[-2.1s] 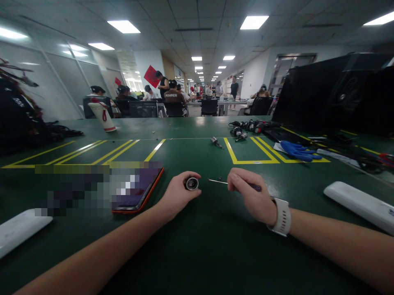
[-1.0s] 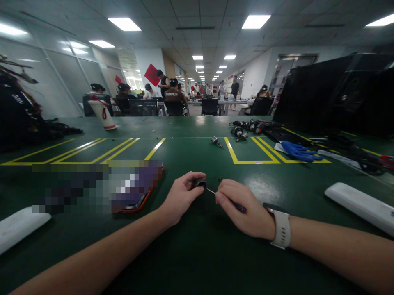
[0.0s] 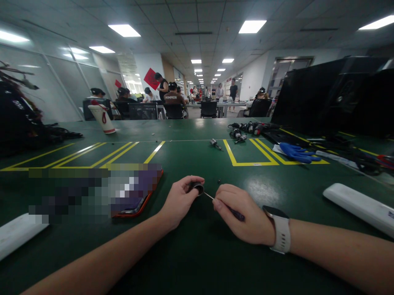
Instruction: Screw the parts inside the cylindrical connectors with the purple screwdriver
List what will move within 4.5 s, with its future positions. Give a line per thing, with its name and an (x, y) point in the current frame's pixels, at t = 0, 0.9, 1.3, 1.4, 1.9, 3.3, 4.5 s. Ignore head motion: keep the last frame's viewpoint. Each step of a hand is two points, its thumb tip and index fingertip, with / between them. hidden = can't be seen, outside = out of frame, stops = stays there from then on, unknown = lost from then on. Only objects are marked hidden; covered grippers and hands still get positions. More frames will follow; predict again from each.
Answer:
purple screwdriver: (222, 205) (223, 206) (239, 174) (239, 174) (234, 177) (223, 198) (237, 175)
right hand: (215, 203)/(217, 216) (217, 202)/(220, 216) (236, 163)/(240, 179) (235, 164)/(239, 179) (229, 167)/(233, 182) (218, 195)/(220, 209) (234, 163)/(237, 178)

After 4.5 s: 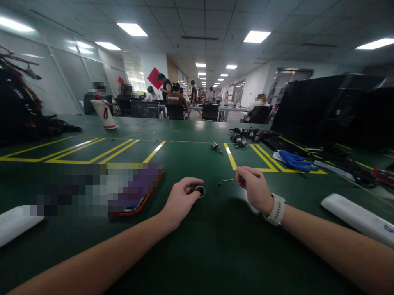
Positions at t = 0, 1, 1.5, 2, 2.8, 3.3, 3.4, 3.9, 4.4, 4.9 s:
purple screwdriver: (239, 179) (236, 180) (236, 180) (234, 180) (227, 195) (223, 200) (223, 202) (222, 206) (219, 210) (218, 209)
right hand: (237, 167)/(239, 182) (232, 169)/(234, 182) (232, 169)/(234, 182) (227, 172)/(234, 184) (223, 190)/(222, 204) (217, 199)/(217, 211) (216, 202)/(217, 213) (216, 210)/(216, 216) (218, 215)/(214, 215) (217, 214)/(214, 214)

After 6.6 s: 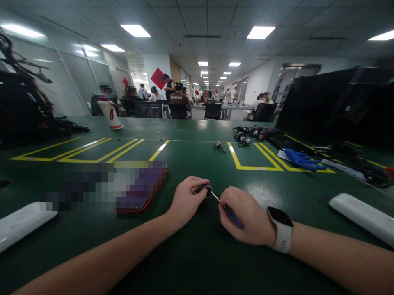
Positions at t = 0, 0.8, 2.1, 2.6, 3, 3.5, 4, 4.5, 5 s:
left hand: (208, 189)/(212, 182) (205, 188)/(211, 180) (203, 187)/(208, 178) stops
right hand: (223, 210)/(221, 212) (228, 212)/(222, 221) (227, 213)/(221, 221) (228, 211)/(221, 219) (228, 212)/(219, 215) (227, 205)/(222, 207) (227, 207)/(221, 209) (225, 206)/(218, 207) (223, 206)/(216, 206)

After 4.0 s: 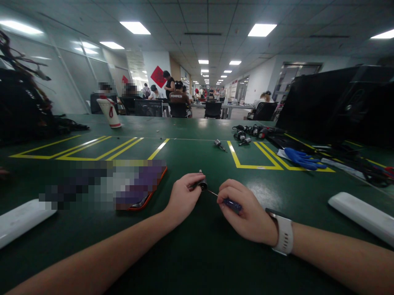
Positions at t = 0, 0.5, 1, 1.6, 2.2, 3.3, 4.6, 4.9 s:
cylindrical metal connector: (202, 184) (201, 185) (200, 185) (200, 187) (199, 188) (198, 187) (260, 154) (254, 150)
left hand: (201, 186)/(207, 177) (200, 186)/(206, 176) (202, 186)/(205, 175) (204, 186)/(206, 176) (203, 186)/(206, 175) (204, 186)/(206, 176) (212, 198)/(214, 181) (212, 197)/(215, 183)
right hand: (226, 205)/(219, 207) (223, 204)/(217, 205) (221, 204)/(214, 204) (221, 206)/(214, 205) (221, 209)/(212, 208) (222, 210)/(209, 207) (249, 154)/(249, 150) (224, 144)/(225, 140)

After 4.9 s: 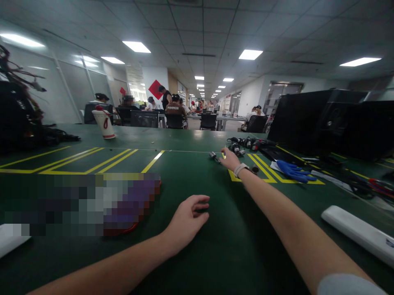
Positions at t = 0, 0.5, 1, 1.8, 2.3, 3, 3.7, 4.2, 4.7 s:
purple screwdriver: hidden hidden (208, 190) (226, 188) (229, 219) (228, 211) (230, 209) (228, 207) (229, 211)
cylindrical metal connector: (214, 157) (208, 158) (189, 191) (186, 204) (193, 208) (196, 212) stops
left hand: (209, 215)/(211, 199) (207, 212)/(210, 198) (201, 188)/(203, 186) (209, 207)/(198, 208) (208, 209)/(200, 212) (206, 212)/(203, 216) stops
right hand: (220, 157)/(221, 153) (208, 159)/(210, 156) (199, 199)/(201, 193) (226, 175)/(224, 189) (223, 216)/(221, 222) (220, 209)/(219, 217) (222, 206)/(222, 214) (222, 205)/(223, 211) (221, 211)/(221, 218)

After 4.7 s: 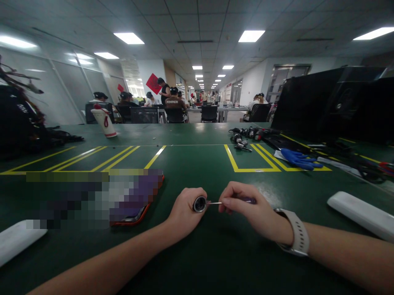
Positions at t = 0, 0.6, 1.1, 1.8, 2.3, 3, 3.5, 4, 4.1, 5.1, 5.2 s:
purple screwdriver: (231, 202) (228, 203) (229, 199) (227, 220) (232, 219) (227, 223) (222, 224) (224, 221) (225, 220) (229, 210) (232, 208)
right hand: (222, 202)/(223, 208) (221, 202)/(219, 208) (223, 197)/(222, 202) (224, 223)/(221, 229) (226, 221)/(225, 229) (223, 224)/(218, 232) (222, 234)/(217, 237) (225, 228)/(216, 232) (224, 224)/(216, 228) (225, 211)/(222, 216) (228, 209)/(225, 216)

